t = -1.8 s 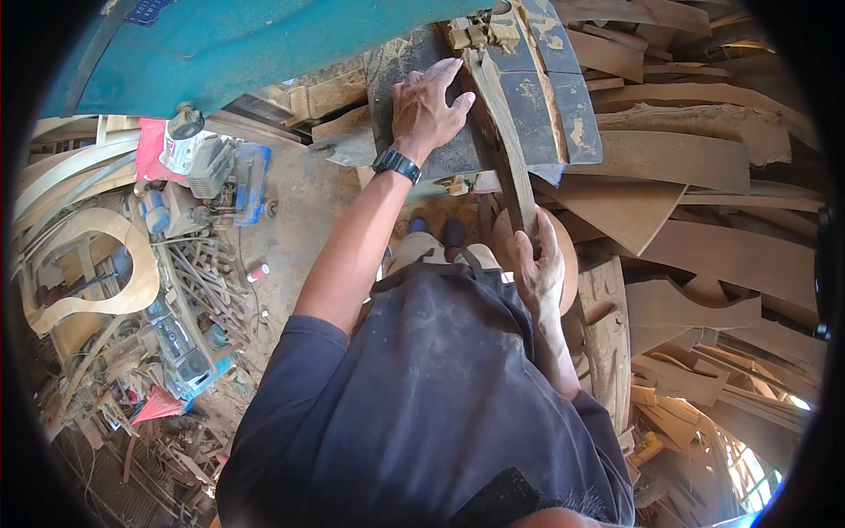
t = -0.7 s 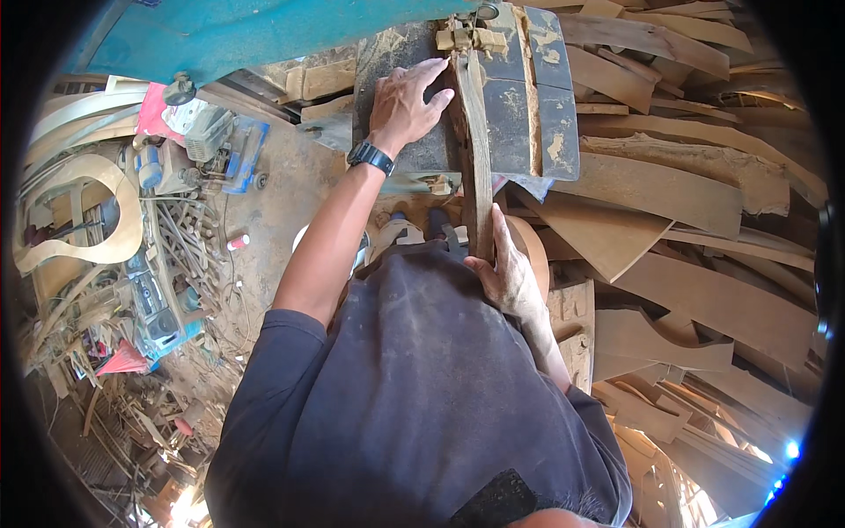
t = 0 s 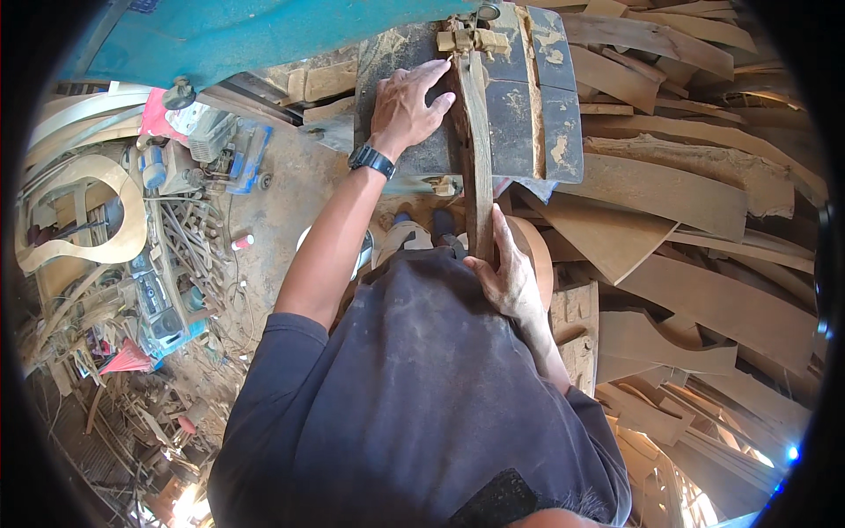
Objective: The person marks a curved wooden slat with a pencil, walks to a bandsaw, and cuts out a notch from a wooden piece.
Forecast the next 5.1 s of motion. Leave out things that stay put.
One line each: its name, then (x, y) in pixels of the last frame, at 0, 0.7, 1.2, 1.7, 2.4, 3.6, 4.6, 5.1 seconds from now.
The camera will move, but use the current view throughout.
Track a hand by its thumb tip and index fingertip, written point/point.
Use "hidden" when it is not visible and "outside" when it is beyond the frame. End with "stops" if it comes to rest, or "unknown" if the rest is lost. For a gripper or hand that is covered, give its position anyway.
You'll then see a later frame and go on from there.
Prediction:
curved wooden slat: (478, 148) (476, 145) (468, 143) (463, 142) (457, 139) (455, 140) (457, 135) (462, 132)
right hand: (469, 261)/(502, 204) (466, 256)/(500, 198) (450, 254)/(487, 200) (438, 252)/(479, 200) (425, 248)/(467, 197) (421, 244)/(464, 193) (421, 237)/(463, 187) (434, 237)/(473, 190)

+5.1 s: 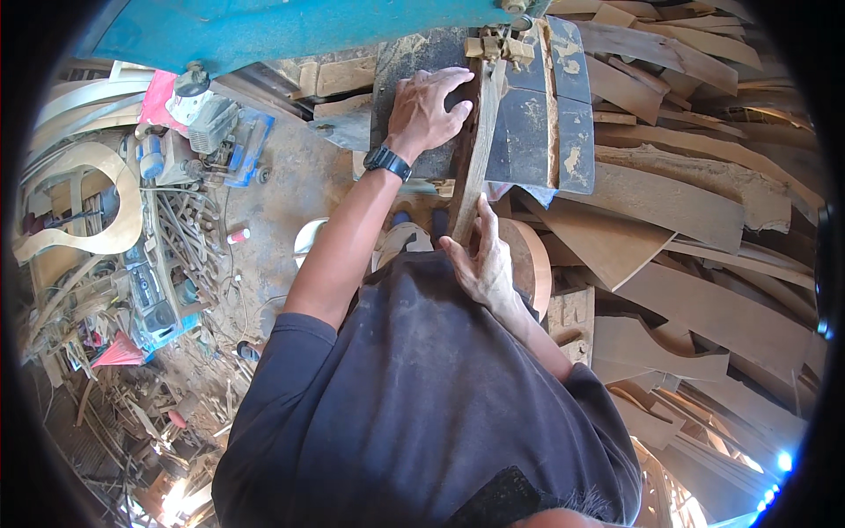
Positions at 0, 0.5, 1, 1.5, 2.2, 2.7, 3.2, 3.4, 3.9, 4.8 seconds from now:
curved wooden slat: (478, 137) (488, 138) (492, 137) (492, 135) (497, 134) (496, 132) (486, 129) (486, 128) (483, 126) (478, 123)
right hand: (446, 241)/(486, 195) (471, 242)/(505, 196) (478, 240)/(510, 196) (479, 237)/(510, 193) (487, 235)/(514, 194) (483, 232)/(512, 191) (465, 232)/(498, 187) (462, 230)/(495, 186) (453, 228)/(489, 186) (439, 223)/(478, 181)

